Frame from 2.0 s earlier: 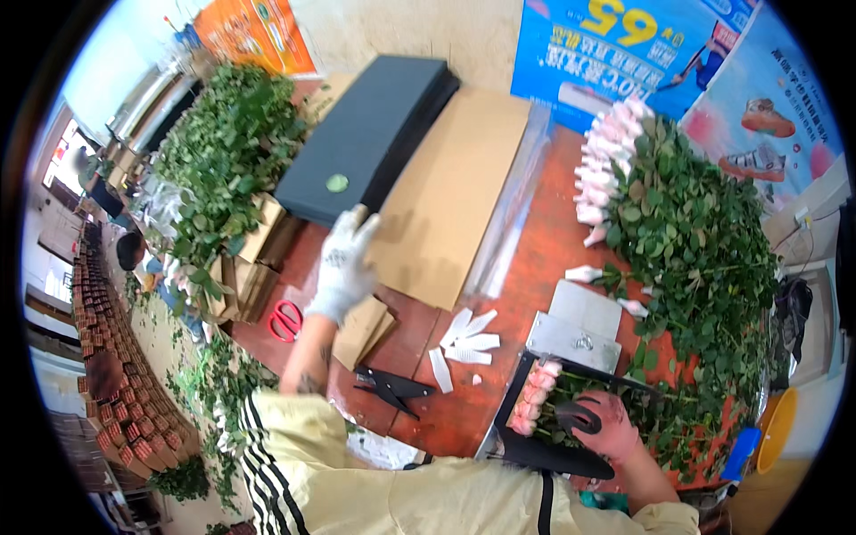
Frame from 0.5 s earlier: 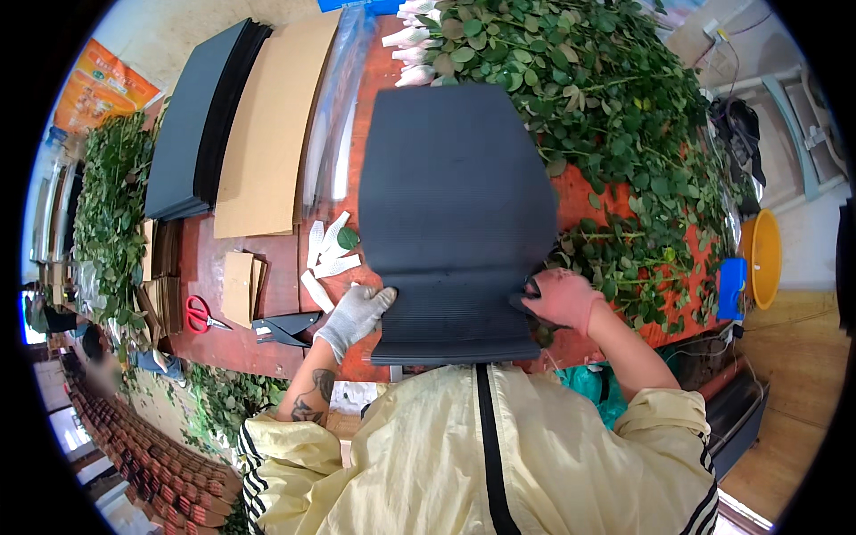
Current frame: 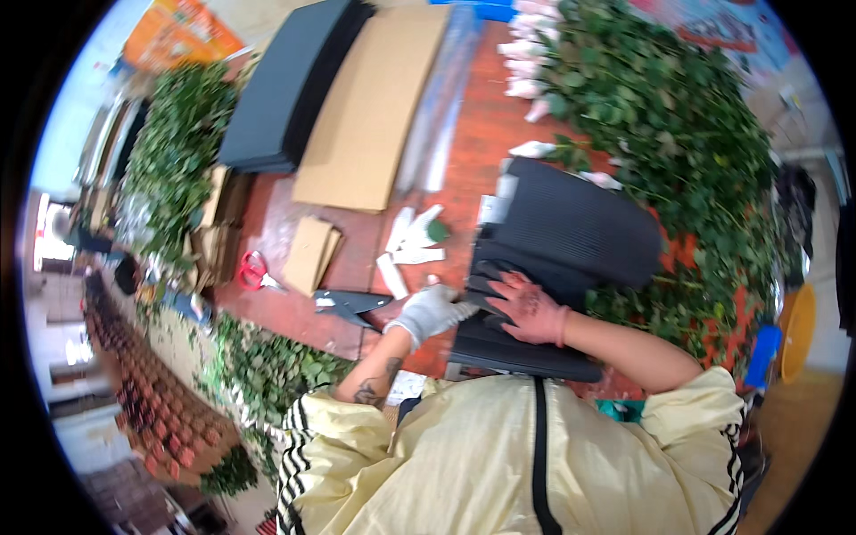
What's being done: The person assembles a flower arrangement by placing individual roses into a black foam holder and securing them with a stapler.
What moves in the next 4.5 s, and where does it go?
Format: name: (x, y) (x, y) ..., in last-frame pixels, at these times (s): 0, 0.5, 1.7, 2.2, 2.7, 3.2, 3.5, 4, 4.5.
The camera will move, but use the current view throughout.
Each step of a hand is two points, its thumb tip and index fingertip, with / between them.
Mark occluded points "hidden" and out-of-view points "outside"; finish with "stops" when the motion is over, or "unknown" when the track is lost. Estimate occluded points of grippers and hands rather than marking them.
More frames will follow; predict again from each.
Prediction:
black corrugated sheet: (548, 274) (550, 267) (543, 257) (548, 258) (521, 257) (540, 259) (545, 253) stops
small cardboard piece: (306, 254) (302, 235) (470, 303) (472, 309) (470, 277) (509, 292) stops
small cardboard piece: hidden hidden (422, 279) (402, 272) stops
left hand: (464, 312)/(461, 303) (316, 261)/(276, 229) (393, 283)/(386, 256) (474, 266)/(458, 265) (468, 265)/(457, 266) (472, 262)/(461, 269) (472, 279)/(455, 290) (472, 294)/(458, 302) (487, 326)/(494, 295)
right hand: (499, 331)/(484, 302) (500, 332)/(489, 301) (497, 301)/(490, 269) (502, 306)/(497, 273) (510, 284)/(511, 250) (527, 278)/(530, 276) (524, 276)/(529, 278) (516, 287)/(533, 273) (519, 288)/(539, 274)

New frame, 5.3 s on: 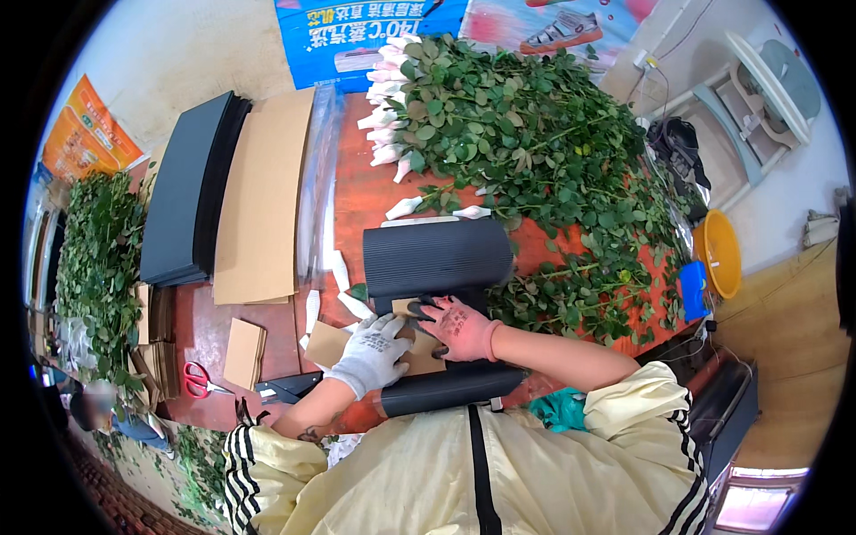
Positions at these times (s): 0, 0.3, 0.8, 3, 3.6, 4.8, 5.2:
small cardboard piece: (420, 341) (417, 331) (418, 340) (417, 314) stops
bunch of three pink roses: hidden hidden hidden (821, 203) (543, 323) (473, 325) (480, 329)
left hand: (406, 366)/(408, 345) (406, 363)/(410, 344) (409, 360)/(407, 345) (388, 358)/(382, 336) (368, 344)/(372, 324) (404, 355)/(406, 331) (408, 346)/(410, 319)
right hand: (444, 356)/(425, 320) (445, 359)/(422, 327) (450, 199)/(442, 187) unknown

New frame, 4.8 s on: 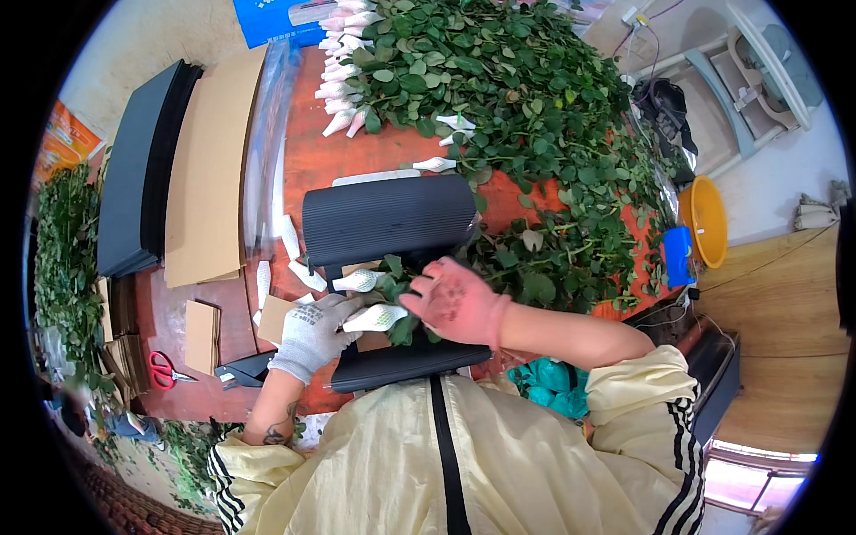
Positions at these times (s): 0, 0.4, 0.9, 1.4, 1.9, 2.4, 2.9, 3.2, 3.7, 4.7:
bunch of three pink roses: (435, 294) (439, 302) (427, 306) (431, 289) (434, 294) (427, 293) (426, 293) (432, 294) (435, 293) (425, 314)
white mesh bud sleeve: hidden hidden hidden (375, 342) (364, 342) hidden hidden hidden (312, 368) (312, 368)
white mesh bud sleeve: hidden hidden hidden (366, 311) (366, 311) (366, 311) (368, 322) (374, 321) (344, 322) hidden
white mesh bud sleeve: hidden (430, 229) (366, 285) (367, 288) (367, 288) (367, 288) (367, 288) (367, 288) (367, 288) (365, 303)
left hand: (359, 330)/(361, 303) (362, 321)/(363, 289) (366, 333)/(359, 301) (353, 349)/(357, 334) (333, 347)/(333, 340) (379, 365)/(379, 346) (377, 363)/(378, 346) (355, 333)/(356, 315) (305, 325)/(308, 314) (368, 339)/(372, 318)
right hand: (434, 315)/(420, 296) (513, 254)/(491, 213) (411, 287)/(397, 278) (417, 347)/(412, 327) (412, 340)/(411, 329) (413, 337)/(412, 332) (410, 326)/(398, 308) (409, 322)/(401, 308) (402, 319)/(391, 309) (409, 316)/(392, 294)

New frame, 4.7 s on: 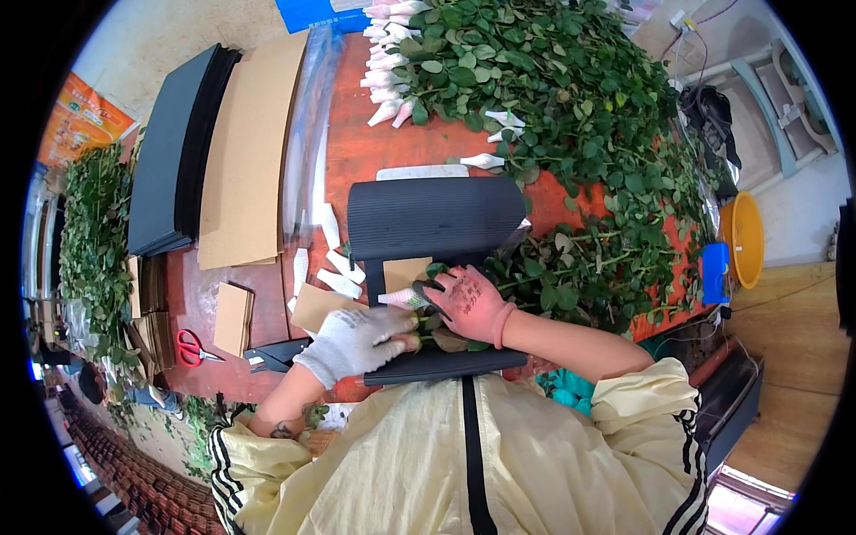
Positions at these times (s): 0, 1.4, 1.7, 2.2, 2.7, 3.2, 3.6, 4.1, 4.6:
bunch of three pink roses: (461, 314) (476, 323) (493, 312) (499, 317) stops
pink rose: hidden hidden hidden (434, 115) outside (474, 230) (720, 55) hidden (541, 294)
white mesh bud sleeve: hidden hidden hidden hidden outside (419, 234) (273, 223) hidden hidden
right hand: (444, 315)/(429, 291) (439, 299)/(429, 292) (488, 260)/(472, 218) (431, 109)/(431, 102) (583, 4)/outside (491, 238)/(472, 183) (731, 71)/(729, 51) unknown

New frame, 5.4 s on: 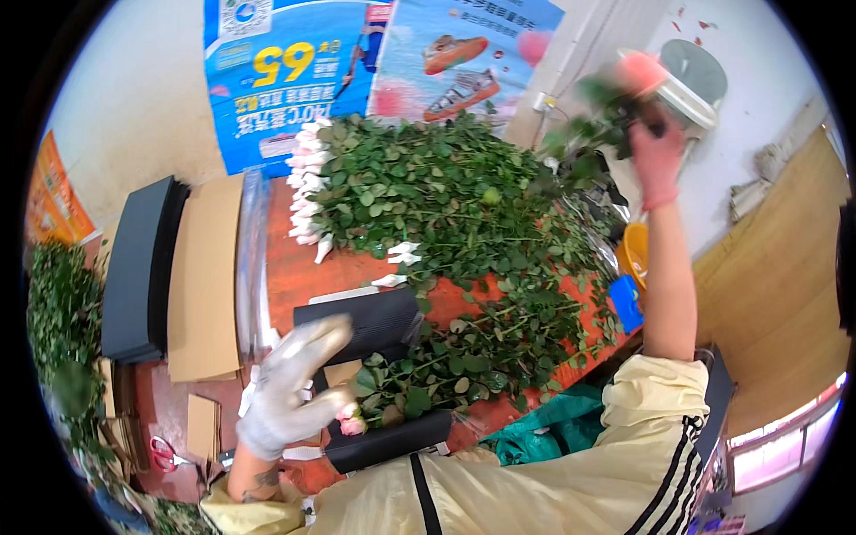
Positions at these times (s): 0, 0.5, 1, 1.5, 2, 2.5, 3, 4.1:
pink rose: (615, 104) (417, 380) (367, 373) (368, 374) (357, 379) (364, 374) stops
left hand: (344, 398)/(341, 334) (331, 408)/(334, 389) (358, 423)/(353, 402) (346, 413)/(346, 393) (334, 422)/(346, 406) (328, 410)/(339, 389) (327, 411)/(338, 394) (340, 393)/(337, 397)
right hand: (629, 127)/(630, 108) (482, 359)/(463, 347) (386, 375)/(370, 369) (381, 377)/(366, 374) (375, 383)/(357, 380) (422, 356)/(396, 331) (439, 269)/(430, 248) (349, 169)/(341, 156)

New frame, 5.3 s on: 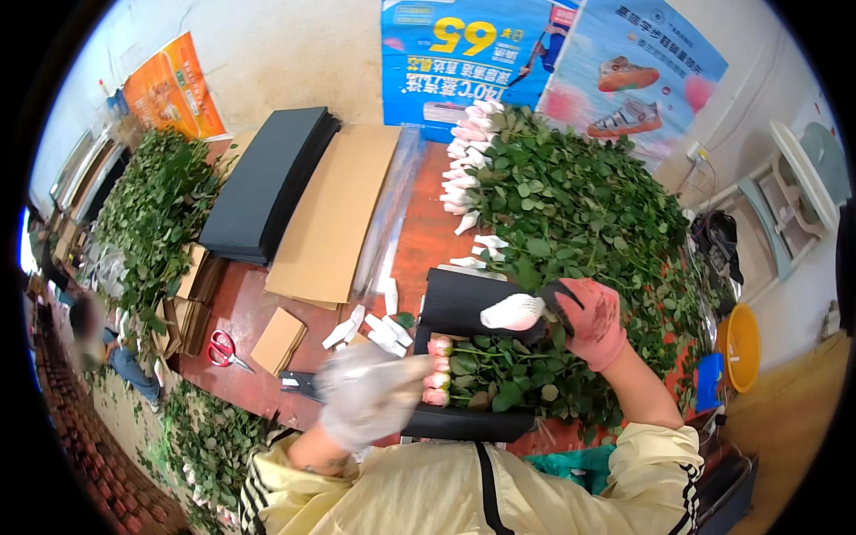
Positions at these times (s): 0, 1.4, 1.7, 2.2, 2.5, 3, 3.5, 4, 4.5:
pink rose: (542, 308) (521, 334) (525, 352) (531, 358) (550, 346) (547, 363) hidden outside hidden
white mesh bud sleeve: (512, 313) (359, 344) (378, 313) (410, 262) stops
left hand: (439, 385)/(441, 355) (339, 357)/(330, 326) (509, 378)/(512, 304) (540, 358)/(549, 318) (547, 359)/(547, 312) (539, 373)/(553, 322) (448, 335)/(463, 296) (444, 299)/(460, 269) (367, 305)/(375, 281)
right hand: (549, 328)/(546, 307) (537, 334)/(546, 310) (531, 351)/(547, 326) (516, 351)/(535, 323) (528, 351)/(540, 321) (533, 338)/(556, 307) unknown

